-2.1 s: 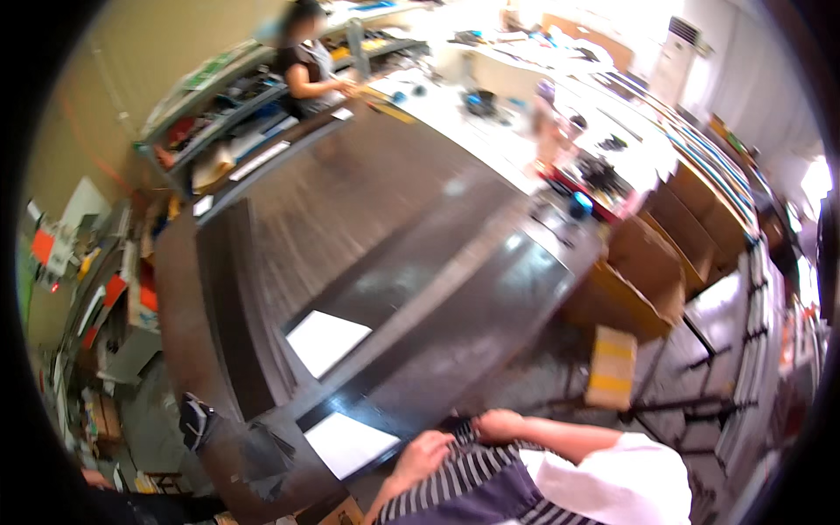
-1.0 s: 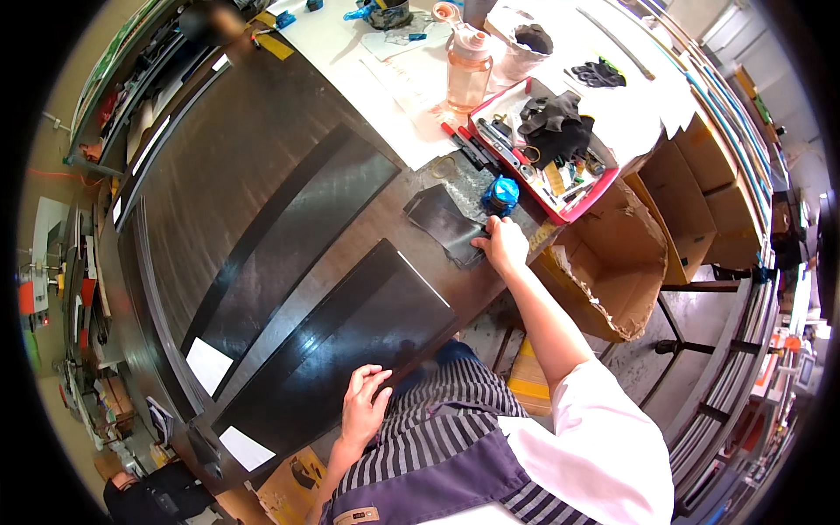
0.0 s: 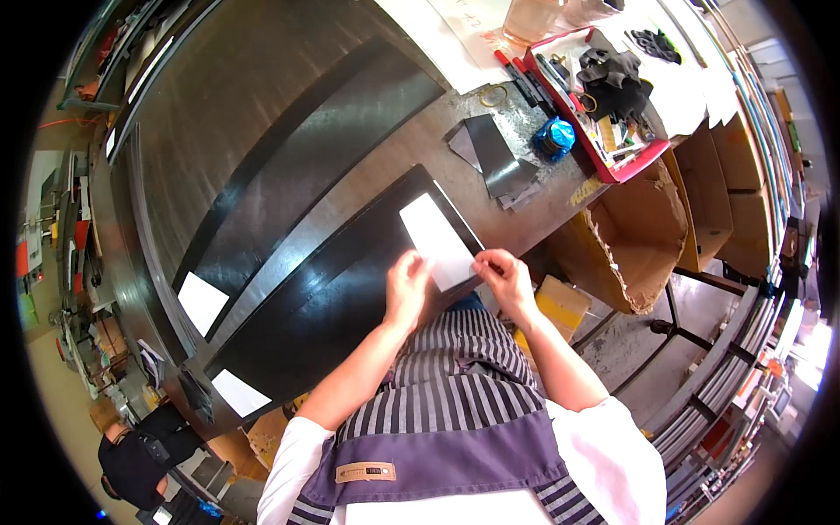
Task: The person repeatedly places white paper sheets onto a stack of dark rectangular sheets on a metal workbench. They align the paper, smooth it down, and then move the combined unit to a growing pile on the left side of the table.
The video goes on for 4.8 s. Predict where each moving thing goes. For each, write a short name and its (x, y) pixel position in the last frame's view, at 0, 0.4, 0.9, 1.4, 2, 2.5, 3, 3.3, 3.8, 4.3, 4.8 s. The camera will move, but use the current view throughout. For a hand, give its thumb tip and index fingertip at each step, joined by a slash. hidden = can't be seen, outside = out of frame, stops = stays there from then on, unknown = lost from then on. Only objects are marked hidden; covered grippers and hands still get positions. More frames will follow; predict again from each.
narrow white-and-black patch: (437, 241) (444, 227) (445, 231) (446, 230) (454, 229) (453, 239) stops
narrow white-and-black patch: (493, 155) (493, 155) (493, 155) (493, 155) (493, 155) (491, 160) (437, 155) (405, 112) (398, 75) stops
left hand: (430, 260)/(431, 259) (437, 241)/(418, 224) (439, 244)/(419, 231) (441, 243)/(420, 230) (441, 241)/(439, 211) (461, 227)/(457, 208) (438, 190)/(446, 195) (405, 139)/(404, 147) (393, 91)/(379, 92) stops
right hand: (474, 268)/(477, 264) (476, 248)/(483, 239) (477, 251)/(485, 243) (479, 250)/(486, 243) (501, 209)/(517, 206) (509, 190)/(524, 180) (470, 185)/(474, 162) (446, 132)/(448, 128) (428, 90)/(435, 85) stops

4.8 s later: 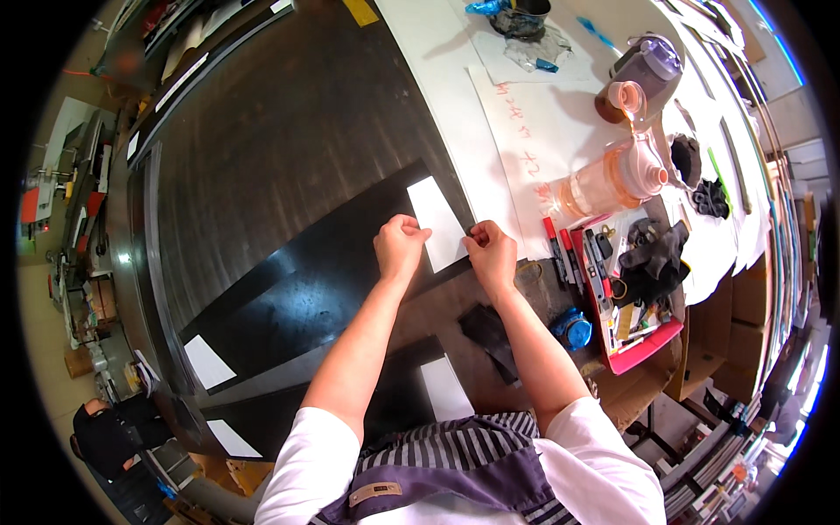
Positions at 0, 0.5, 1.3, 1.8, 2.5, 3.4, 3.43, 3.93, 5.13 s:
long glossy black sheet: (318, 278) (318, 278) (318, 278) (318, 278) (300, 289) (288, 312) (284, 319) (318, 365) (327, 380)
narrow white-and-black patch: (438, 223) (438, 224) (438, 224) (438, 222) (440, 217) (408, 211) (407, 217) (460, 367) (483, 341)
wide white trapezoid patch: (206, 362) (206, 362) (206, 362) (206, 362) (206, 362) (206, 362) (206, 362) (185, 411) (244, 415)
left hand: (429, 231)/(415, 227) (427, 232)/(413, 227) (427, 232)/(415, 228) (430, 231)/(419, 225) (442, 250)/(436, 218) (305, 358)/(334, 340) (293, 361)/(316, 340) (232, 422)/(226, 414) (243, 424)/(233, 419)
right hand: (467, 240)/(475, 234) (465, 241)/(473, 235) (466, 241)/(473, 236) (465, 239)/(474, 234) (468, 230)/(480, 223) (434, 194)/(436, 186) (443, 199)/(444, 189) (487, 356)/(494, 344) (510, 332)/(516, 317)

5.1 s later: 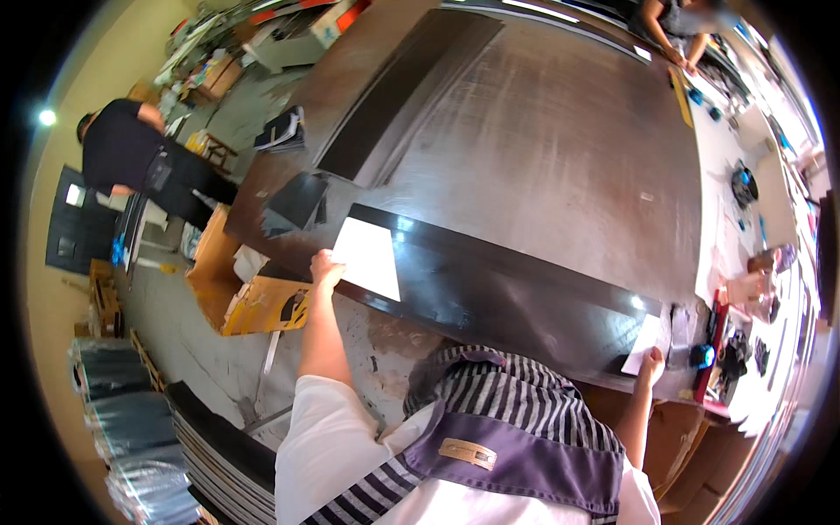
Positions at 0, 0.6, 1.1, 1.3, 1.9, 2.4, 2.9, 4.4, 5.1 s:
long glossy black sheet: (505, 295) (525, 308) (546, 324) (545, 324) (554, 325) (516, 311) (503, 303) (533, 273) (516, 310)
wide white trapezoid patch: (367, 259) (370, 258) (410, 268) (410, 268) (410, 268) (372, 259) (379, 250) hidden (390, 247)
left hand: (349, 266)/(337, 253) (377, 247)/(363, 225) (590, 298)/(596, 284) (588, 298)/(595, 284) (594, 297)/(608, 277) (396, 254)/(378, 231) (415, 253)/(413, 224) (402, 233)/(417, 235) (427, 244)/(440, 221)
right hand: (645, 356)/(650, 349) (635, 372)/(649, 367) (583, 381)/(579, 377) (582, 377)/(573, 372) (585, 392)/(575, 388) (615, 349)/(647, 335) (610, 336)/(626, 307) (636, 328)/(637, 319) (599, 309)/(605, 289)

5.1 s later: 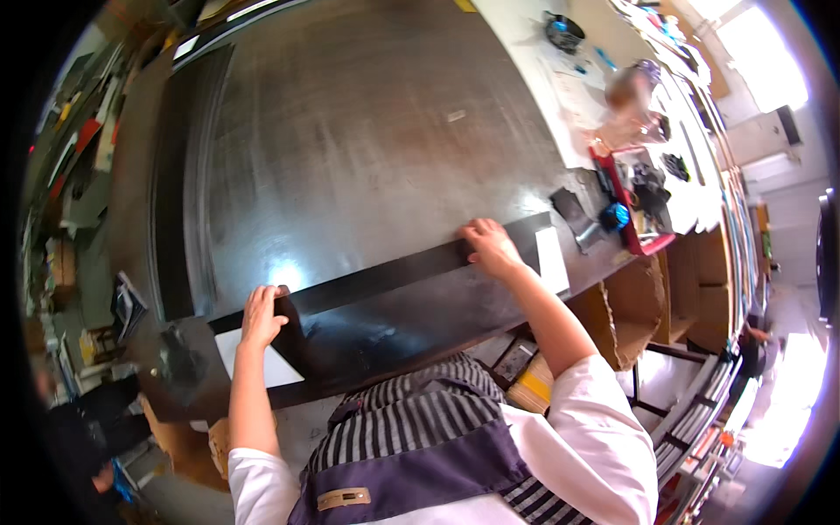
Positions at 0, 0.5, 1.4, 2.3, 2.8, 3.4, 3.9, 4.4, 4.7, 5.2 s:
long glossy black sheet: (400, 315) (399, 310) (381, 320) (381, 320) (381, 320) (381, 320) (381, 320) (381, 320) hidden hidden
long glossy black sheet: hidden hidden (169, 208) (136, 209) (280, 210) (355, 190) (353, 183) (410, 258) (405, 308) (351, 326)
long glossy black sheet: hidden hidden (220, 171) (194, 135) (292, 256) (349, 174) stops
left hand: (286, 317)/(280, 289) (249, 365)/(231, 363) (201, 303)/(188, 290) (132, 319)/(142, 308) (186, 227)/(202, 207) (311, 230)/(323, 231) (275, 259)/(258, 220) (244, 330)/(248, 310) (285, 391)/(289, 373) (251, 378)/(225, 366)
right hand: (479, 255)/(471, 234) (567, 256)/(576, 256) (216, 255)/(230, 239) (165, 236)/(168, 224) (422, 206)/(407, 194) (438, 197)/(430, 168) (443, 190)/(437, 173) (482, 294)/(472, 266) (471, 354)/(459, 335) (400, 353)/(398, 330)

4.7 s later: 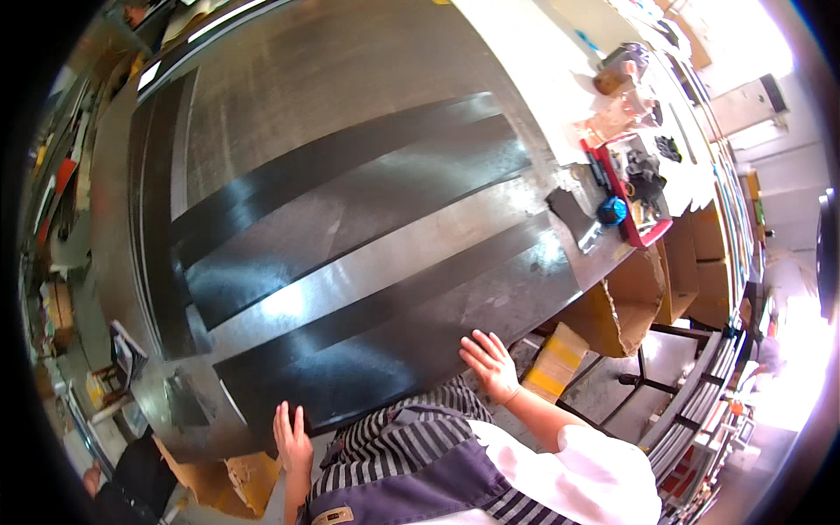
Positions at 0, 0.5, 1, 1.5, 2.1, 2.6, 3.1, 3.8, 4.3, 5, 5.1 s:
long glossy black sheet: (407, 335) (351, 363) (343, 363) stops
wide white-and-black trapezoid patch: hidden (183, 405) (183, 405) (183, 405) (183, 406) (186, 449) (267, 411) (263, 395) stops
left hand: (298, 427)/(299, 408) (262, 415)/(235, 407) (273, 406)/(251, 394) (206, 421)/(193, 414) (217, 417)/(198, 409) (193, 459)/(192, 448) (266, 420)/(266, 417) (250, 397)/(246, 392) stops
right hand: (478, 369)/(465, 352) (407, 376)/(402, 355) (378, 374)/(377, 353) (242, 394)/(238, 380) (195, 377)/(197, 369) (217, 428)/(207, 383) (304, 407)/(311, 405) (312, 385)/(307, 370) (314, 386)/(309, 370) (312, 385)/(310, 363) (312, 384)/(313, 360)

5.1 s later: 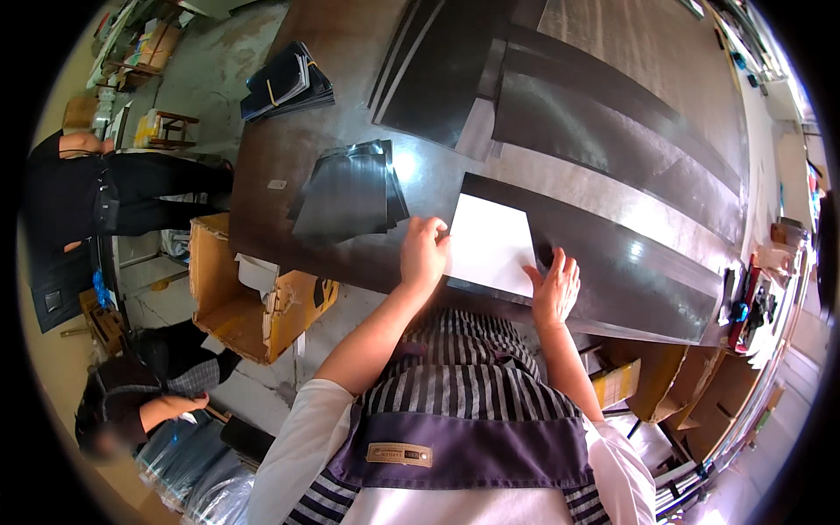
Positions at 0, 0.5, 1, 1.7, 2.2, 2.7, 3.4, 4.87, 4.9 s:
wide white-and-black trapezoid patch: (343, 196) (350, 195) (351, 197) (344, 194) (305, 209) (518, 202) (531, 122) stops
left hand: (448, 238)/(441, 229) (329, 212)/(301, 204) (329, 216)/(305, 204) (362, 278)/(346, 259) (296, 246)/(297, 228) (470, 199)/(466, 197) (491, 111)/(483, 109) stops
right hand: (528, 267)/(556, 248) (534, 263)/(549, 239) (485, 254)/(486, 229) (379, 177)/(383, 160) (339, 237)/(354, 172) (555, 210)/(555, 210) (565, 123)/(570, 111) stops

